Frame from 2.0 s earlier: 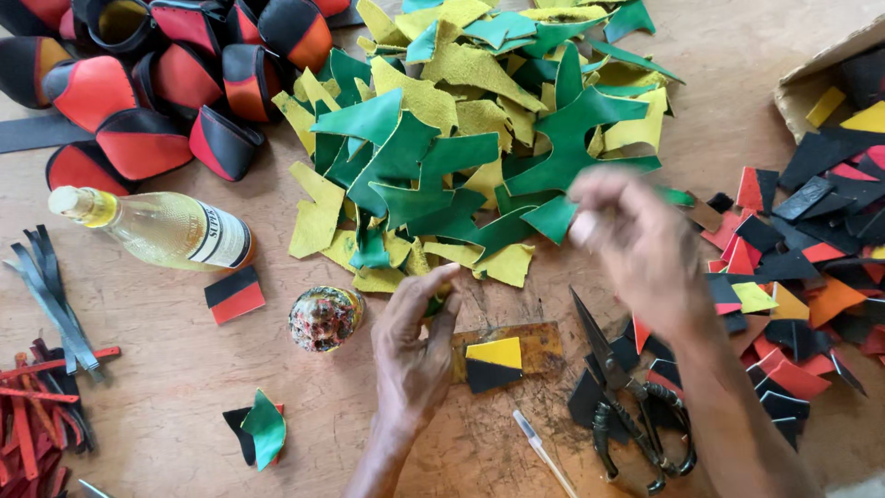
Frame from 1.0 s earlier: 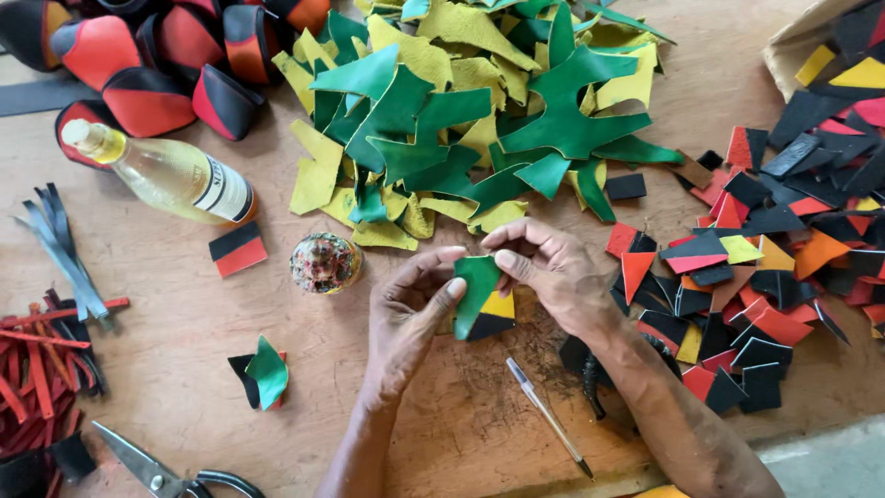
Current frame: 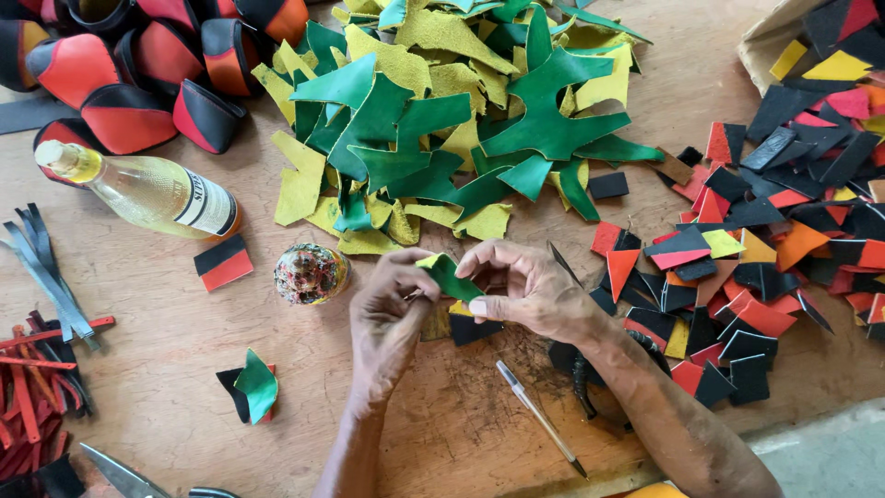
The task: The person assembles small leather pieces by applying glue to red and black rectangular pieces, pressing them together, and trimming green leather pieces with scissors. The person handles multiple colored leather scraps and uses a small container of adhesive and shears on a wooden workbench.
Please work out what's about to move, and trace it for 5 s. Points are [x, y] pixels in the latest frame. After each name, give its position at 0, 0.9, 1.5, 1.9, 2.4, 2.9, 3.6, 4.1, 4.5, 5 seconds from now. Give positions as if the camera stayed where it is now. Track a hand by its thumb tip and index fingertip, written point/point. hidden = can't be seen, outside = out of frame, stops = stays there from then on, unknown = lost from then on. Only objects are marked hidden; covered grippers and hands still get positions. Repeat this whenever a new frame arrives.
small green leather piece: [451, 279] [476, 255] [485, 232] [475, 234] [467, 255] [468, 257] [463, 266] [451, 286] [461, 288] [476, 273]
black and yellow leather piece: [474, 322] [474, 322] [476, 291] [438, 291] [433, 290] [435, 294] [434, 295] [421, 313] [431, 314] [442, 316]
stained brown rectangular plate: [463, 315] [470, 311] [475, 285] [440, 284] [434, 282] [436, 286] [434, 286] [418, 304] [431, 307] [429, 306]
left hand: [435, 293]/[433, 282] [461, 320]/[423, 292] [471, 307]/[457, 263] [444, 286]/[434, 263] [439, 285]/[431, 269] [441, 290]/[431, 275] [440, 290]/[431, 271] [432, 290]/[417, 273] [441, 296]/[416, 276] [445, 295]/[386, 264]
right hand: [477, 308]/[467, 277] [479, 299]/[487, 253] [489, 271]/[501, 236] [495, 258]/[492, 234] [497, 271]/[482, 240] [494, 271]/[484, 244] [491, 280]/[481, 253] [511, 238]/[508, 226] [479, 287]/[471, 265] [490, 269]/[481, 252]

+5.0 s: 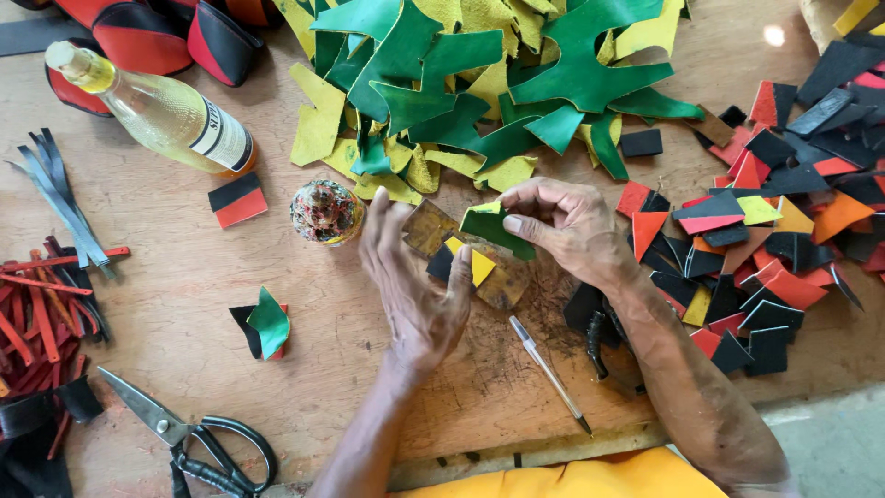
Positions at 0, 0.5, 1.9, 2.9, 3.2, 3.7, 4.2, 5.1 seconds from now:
small green leather piece: [495, 230] [465, 232] [482, 235] [489, 242] [491, 243] [504, 247] [488, 242] [511, 235]
dark shears with wrapped handles: [606, 318] [606, 318] [528, 311] [522, 302] [524, 302] [527, 293] [606, 241] [633, 215]
left hand: [462, 248]/[404, 209] [463, 248]/[442, 209] [473, 243]/[464, 207] [482, 245]/[476, 206] [484, 248]/[481, 210] [497, 255]/[491, 215] [490, 260]/[475, 205] [465, 276]/[448, 248]
right hand: [510, 226]/[501, 208] [565, 253]/[572, 239] [502, 346]/[503, 306] [499, 322]/[508, 310] [497, 319]/[506, 315] [496, 311]/[506, 297] [597, 274]/[625, 258] [514, 219]/[510, 210]

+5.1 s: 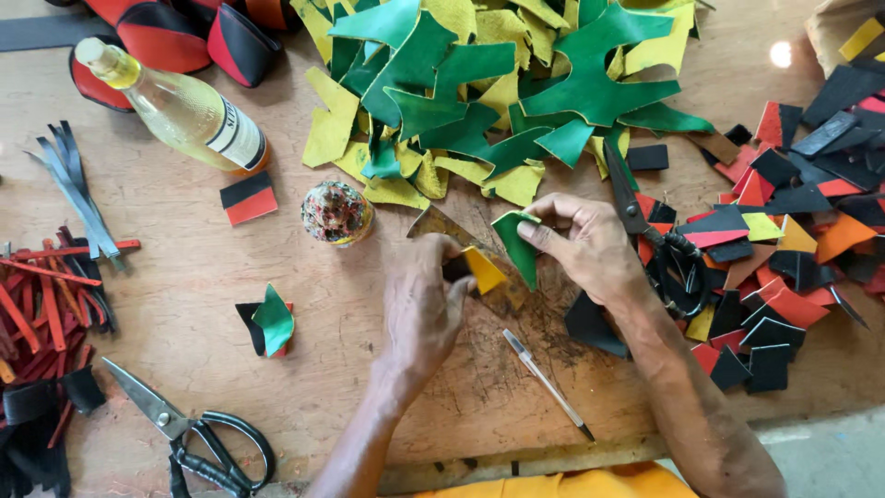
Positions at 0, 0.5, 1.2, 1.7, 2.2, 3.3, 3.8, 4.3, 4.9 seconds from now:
small green leather piece: [517, 243] [506, 241] [485, 251] [468, 212] [497, 204] [504, 221] [519, 345] [471, 293] [495, 267]
black and yellow leather piece: [476, 270] [479, 262] [508, 346] [508, 346] [508, 346] [508, 346] [508, 346] [489, 346] [467, 309]
dark shears with wrapped handles: [644, 228] [644, 228] [644, 228] [667, 247] [543, 300] [547, 303] [643, 228] stops
left hand: [471, 283]/[456, 254] [473, 255]/[469, 235] [459, 251]/[447, 237] [473, 241]/[471, 215] [503, 231]/[492, 186] [510, 245]/[501, 201] [509, 342]/[514, 324] [462, 301]/[455, 280] [457, 307]/[453, 288]
right hand: [521, 228]/[517, 219] [511, 233]/[506, 220] [603, 268]/[631, 230] [636, 288]/[627, 280] [519, 339]/[516, 311] [521, 316]/[536, 322] [639, 277]/[676, 249] [500, 362]/[499, 313] [494, 288]/[499, 275]

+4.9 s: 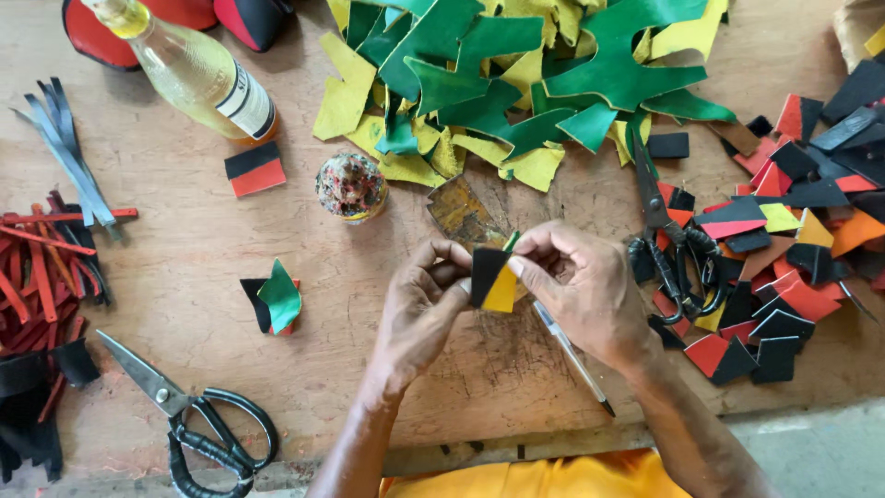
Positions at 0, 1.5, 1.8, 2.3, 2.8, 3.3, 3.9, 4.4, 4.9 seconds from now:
small green leather piece: [509, 245] [307, 312] [291, 307] stops
black and yellow leather piece: [494, 281] [280, 315] [293, 295] [303, 290] [303, 292] [306, 299] stops
stained brown rectangular plate: [477, 231] [477, 231] [477, 231] [477, 231] [477, 231] [477, 231] [497, 239] [506, 248] [517, 248]
dark shears with wrapped handles: [660, 221] [660, 221] [660, 221] [660, 221] [660, 221] [660, 221] [693, 211] [644, 130] [644, 130]
left hand: [471, 283]/[469, 263] [275, 303]/[231, 287] [256, 327]/[244, 273] [291, 310]/[252, 265] [306, 318]/[270, 263] [448, 293]/[414, 236] [515, 264]/[467, 161] [506, 233]/[485, 178] [508, 234]/[486, 206]
right hand: [513, 263]/[518, 250] [289, 289]/[269, 280] [294, 275]/[283, 255] [299, 277]/[280, 258] [299, 281]/[277, 257] [466, 300]/[452, 276] [710, 253]/[730, 215] [748, 178]/[739, 159] [698, 316]/[727, 292]

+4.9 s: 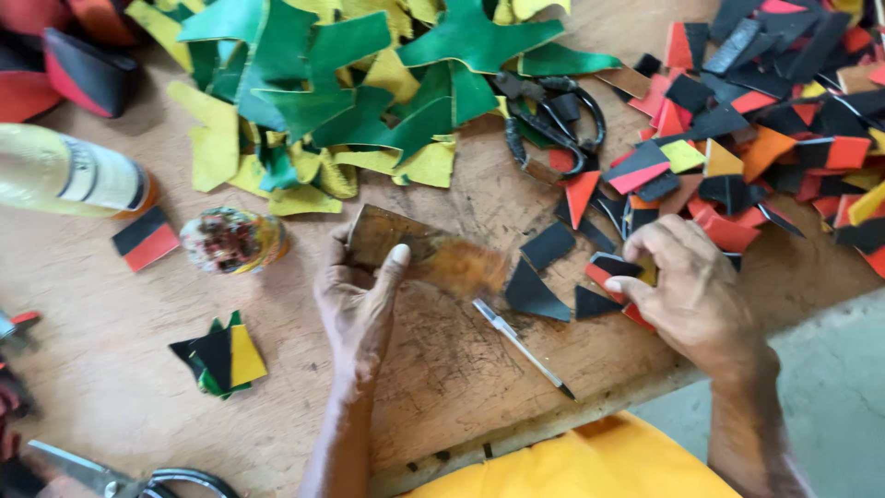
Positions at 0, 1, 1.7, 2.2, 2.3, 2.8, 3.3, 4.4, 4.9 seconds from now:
stained brown rectangular plate: [427, 255] [400, 233] [398, 234] [405, 230] [412, 227] [405, 231] [413, 237] [403, 219] [410, 235]
red and black leather piece: [613, 274] [400, 245] [403, 246] [396, 249] [418, 237] [401, 247] [395, 245] [430, 241] [424, 243]
left hand: [404, 247]/[377, 223] [373, 253]/[365, 216] [387, 256]/[369, 215] [338, 232]/[376, 207] [344, 237]/[381, 207] [395, 250]/[376, 215] [385, 247]/[378, 215] [367, 241]/[369, 205] [387, 246]/[387, 210]
right hand: [613, 286]/[634, 257] [424, 275]/[402, 211] [415, 278]/[405, 209] [417, 269]/[410, 200] [409, 264]/[417, 203] [406, 279]/[409, 216] [405, 283]/[399, 211] [444, 229]/[444, 211] [438, 226]/[430, 214]

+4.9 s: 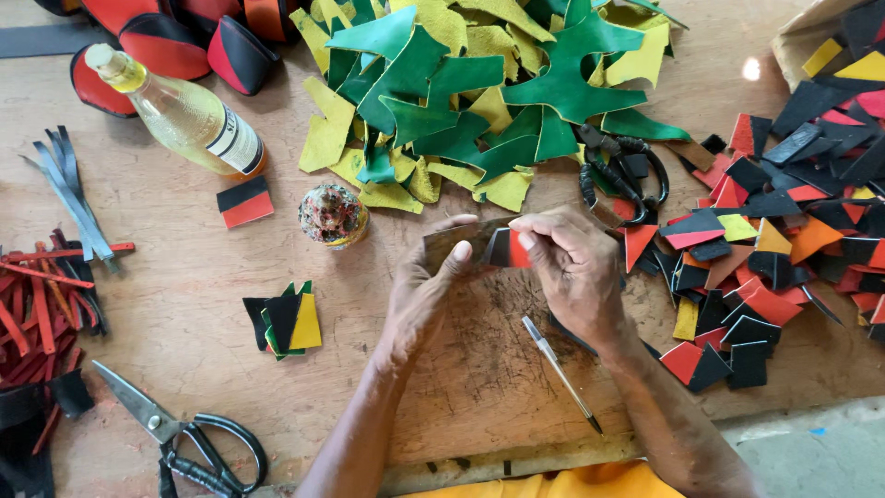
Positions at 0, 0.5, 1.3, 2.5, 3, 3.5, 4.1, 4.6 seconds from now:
stained brown rectangular plate: [485, 245] [490, 246] [490, 248] [502, 236] [495, 235] stops
red and black leather piece: [509, 249] [498, 258] [494, 262] [500, 249] [492, 251] [491, 258] [488, 261] [486, 264]
left hand: [471, 248]/[473, 218] [452, 238]/[472, 224] [451, 239]/[467, 230] [489, 277]/[485, 241] [484, 260]/[471, 238] [485, 265]/[472, 235] [487, 267]/[486, 242] [489, 260]/[488, 248]
right hand: [522, 238]/[518, 225] [494, 285]/[493, 212] [492, 287]/[497, 213] [518, 251]/[533, 203] [537, 229]/[529, 211] [531, 241]/[523, 218] [512, 260]/[521, 236] [508, 265]/[519, 247]

